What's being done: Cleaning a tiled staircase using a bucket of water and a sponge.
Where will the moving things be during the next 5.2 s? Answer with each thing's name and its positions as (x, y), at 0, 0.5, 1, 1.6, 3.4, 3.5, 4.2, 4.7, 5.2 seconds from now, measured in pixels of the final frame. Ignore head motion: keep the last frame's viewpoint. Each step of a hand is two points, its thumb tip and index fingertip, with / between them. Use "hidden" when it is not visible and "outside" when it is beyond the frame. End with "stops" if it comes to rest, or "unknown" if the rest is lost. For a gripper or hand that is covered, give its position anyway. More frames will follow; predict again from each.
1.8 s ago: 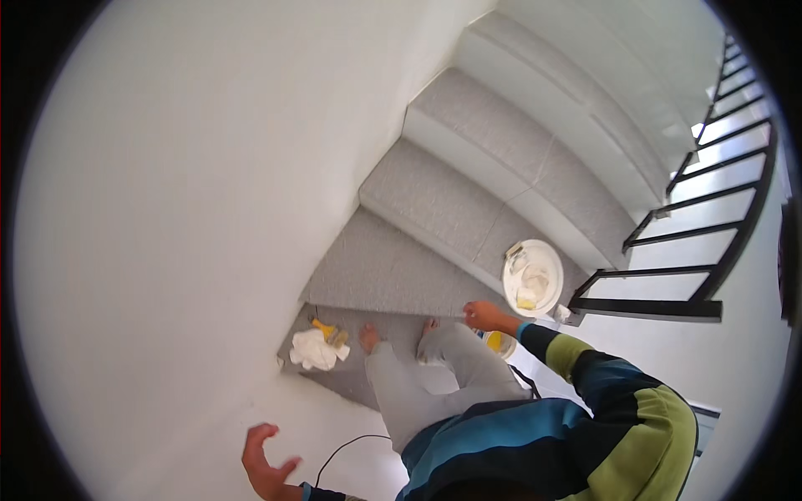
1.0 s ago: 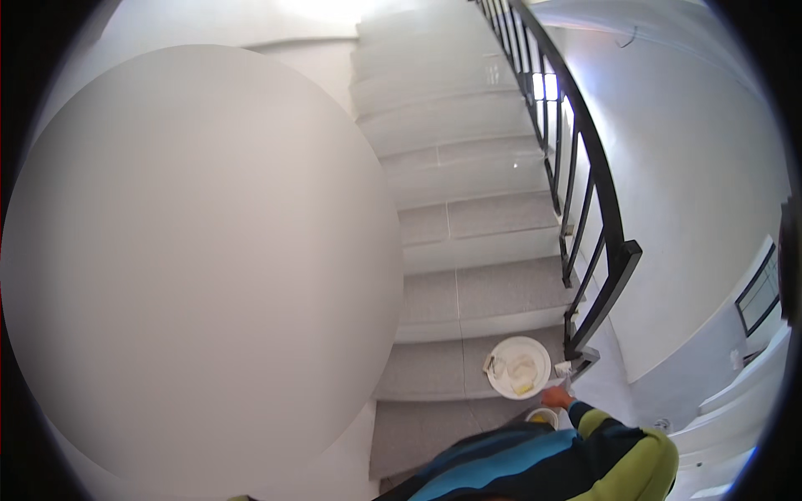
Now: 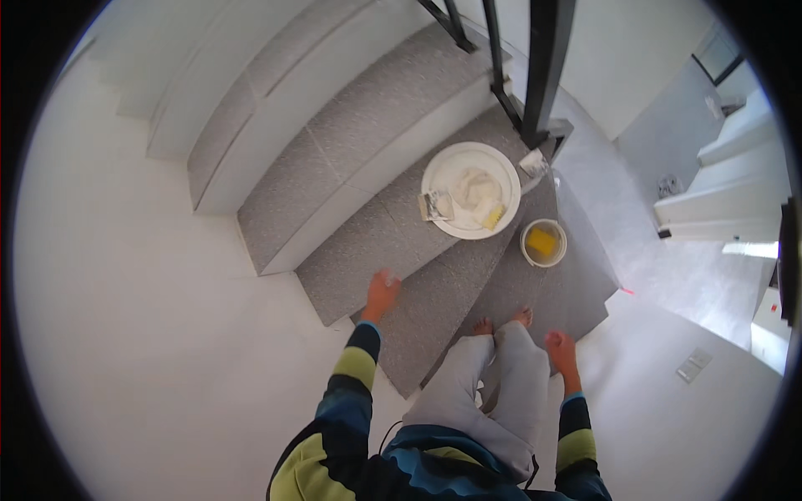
white round lid with putty and spreaders: (470, 190) (470, 190) (470, 190) (470, 190) (308, 201) stops
dark metal scraper blade: (534, 163) (534, 163) (534, 163) (534, 163) (534, 163) (534, 163) (534, 156) (555, 249) (556, 254)
left hand: (399, 277)/(388, 266) (387, 244)/(371, 237) (391, 244)/(374, 238) (417, 227)/(410, 215) (251, 238)/(257, 230) (250, 248)/(251, 241) (390, 256)/(378, 242) (429, 274)/(426, 262) (468, 301)/(473, 293)
right hand: (547, 335)/(550, 329) (538, 277)/(541, 270) (520, 257)/(525, 244) (518, 211)/(537, 203) (334, 197)/(335, 197) (335, 202)/(344, 201) (524, 161)/(550, 147) (550, 254)/(568, 240) (547, 257)/(570, 243)

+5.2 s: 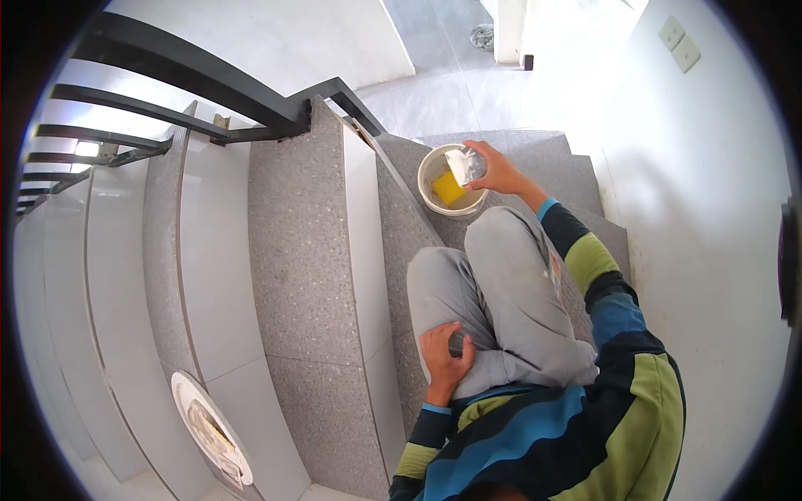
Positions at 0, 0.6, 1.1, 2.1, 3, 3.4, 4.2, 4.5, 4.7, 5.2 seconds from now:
dark metal scraper blade: (466, 167) (454, 166) (463, 172) (469, 173) hidden hidden (490, 174) (477, 181) (469, 185) hidden
left hand: (466, 335)/(458, 323) (457, 307)/(452, 301) (454, 171)/(461, 175) (457, 168)/(462, 171) (480, 168)/(482, 169) (464, 163)/(470, 161) (454, 172)/(464, 166) (449, 182)/(457, 178) (454, 181)/(461, 179) (469, 177)/(473, 180)
right hand: (469, 185)/(464, 143) (460, 183)/(454, 142) (457, 174)/(460, 154) (463, 165)/(468, 155) (463, 180)/(465, 175) (467, 169)/(469, 167) (471, 167)/(473, 167) (463, 173)/(464, 169) (460, 171)/(460, 176) (473, 182)/(478, 181)

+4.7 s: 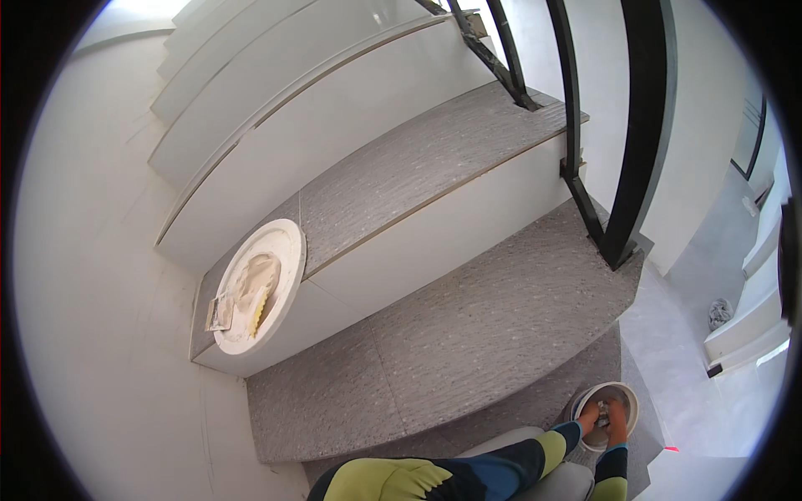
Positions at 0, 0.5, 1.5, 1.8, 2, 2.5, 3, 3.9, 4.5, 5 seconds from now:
right hand: (613, 397)/(608, 398) (604, 410)/(607, 412) (601, 406)/(605, 405) (602, 402)/(606, 403) (597, 403)/(601, 404) (601, 401)/(602, 402) stops

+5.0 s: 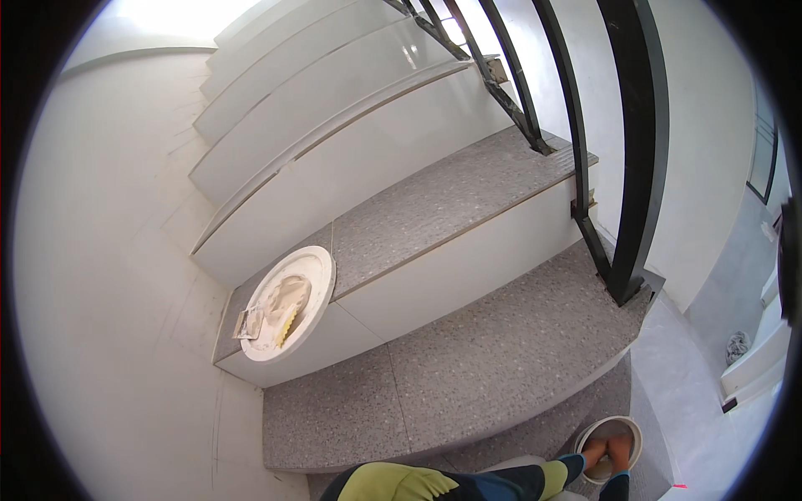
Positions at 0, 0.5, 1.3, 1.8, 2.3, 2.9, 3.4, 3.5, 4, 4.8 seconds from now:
left hand: (608, 434)/(608, 440) (598, 424)/(602, 427) (598, 422)/(600, 426) (601, 447)/(599, 447) (594, 425)/(593, 426) (603, 442)/(610, 440) (595, 448)/(596, 445) (594, 444)/(596, 442) (607, 444)/(609, 449) (610, 439)/(610, 437)
right hand: (608, 439)/(610, 439) (606, 431)/(610, 426) (611, 429)/(612, 429) (610, 449)/(612, 452) (610, 420)/(611, 416) (615, 437)/(611, 444) (609, 445)/(613, 448) (613, 440)/(614, 444) (620, 437)/(622, 439) (605, 447)/(609, 439)

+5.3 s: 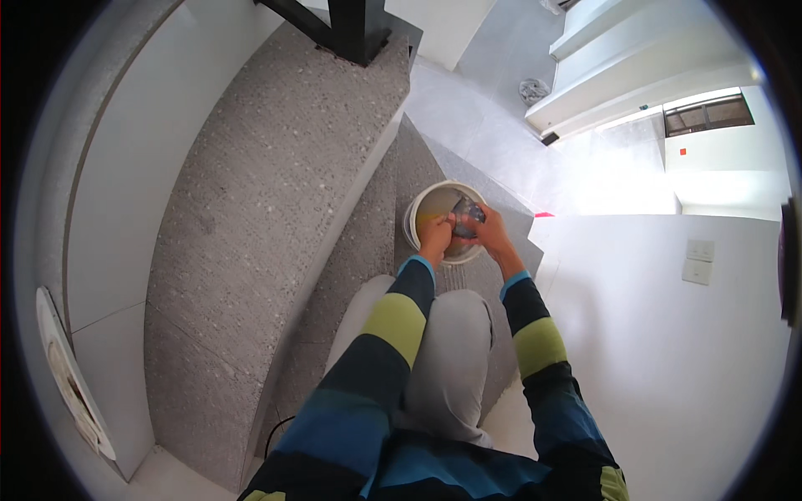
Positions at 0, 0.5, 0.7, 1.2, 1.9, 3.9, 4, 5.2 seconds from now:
dark metal scraper blade: (466, 218) (496, 231) (510, 229) (508, 215) hidden (41, 304) stops
white cloth rag: hidden hidden hidden hidden hidden (491, 448) (498, 450) (496, 417)
yellow sponge: (429, 220) (449, 210) (454, 210) (452, 214) (450, 220) stops
left hand: (451, 206)/(460, 209) (474, 226)/(468, 225) (468, 225)/(465, 219) (469, 234)/(473, 216) (405, 352)/(393, 316) (504, 411)/(516, 394) (507, 417)/(518, 401) (461, 405)/(468, 386)
right hand: (462, 211)/(467, 200) (490, 239)/(498, 212) (499, 237)/(510, 211) (506, 226)/(516, 195) unknown

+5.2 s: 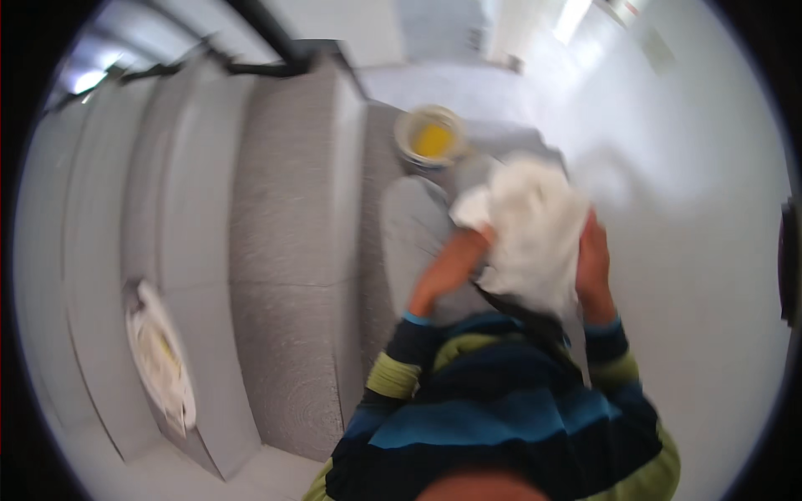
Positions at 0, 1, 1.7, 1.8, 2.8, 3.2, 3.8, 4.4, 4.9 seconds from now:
white cloth rag: (529, 232) (369, 236) (272, 356) (268, 344) (268, 279) (248, 220) (385, 34) (379, 59) (250, 211)
left hand: (485, 229)/(494, 223) (353, 253)/(364, 203) (297, 413)/(287, 418) (297, 414)/(286, 421) (299, 411)/(289, 418) (299, 413)/(289, 418) (298, 416)/(289, 420) (300, 413)/(291, 418) (301, 405)/(288, 412)
right hand: (576, 217)/(566, 201) (409, 322)/(351, 235) (289, 382)/(254, 374) (279, 366)/(248, 361) (277, 266)/(253, 276) (254, 231)/(224, 213) (355, 65)/(342, 58) (361, 55)/(355, 52) (259, 229)/(231, 204)

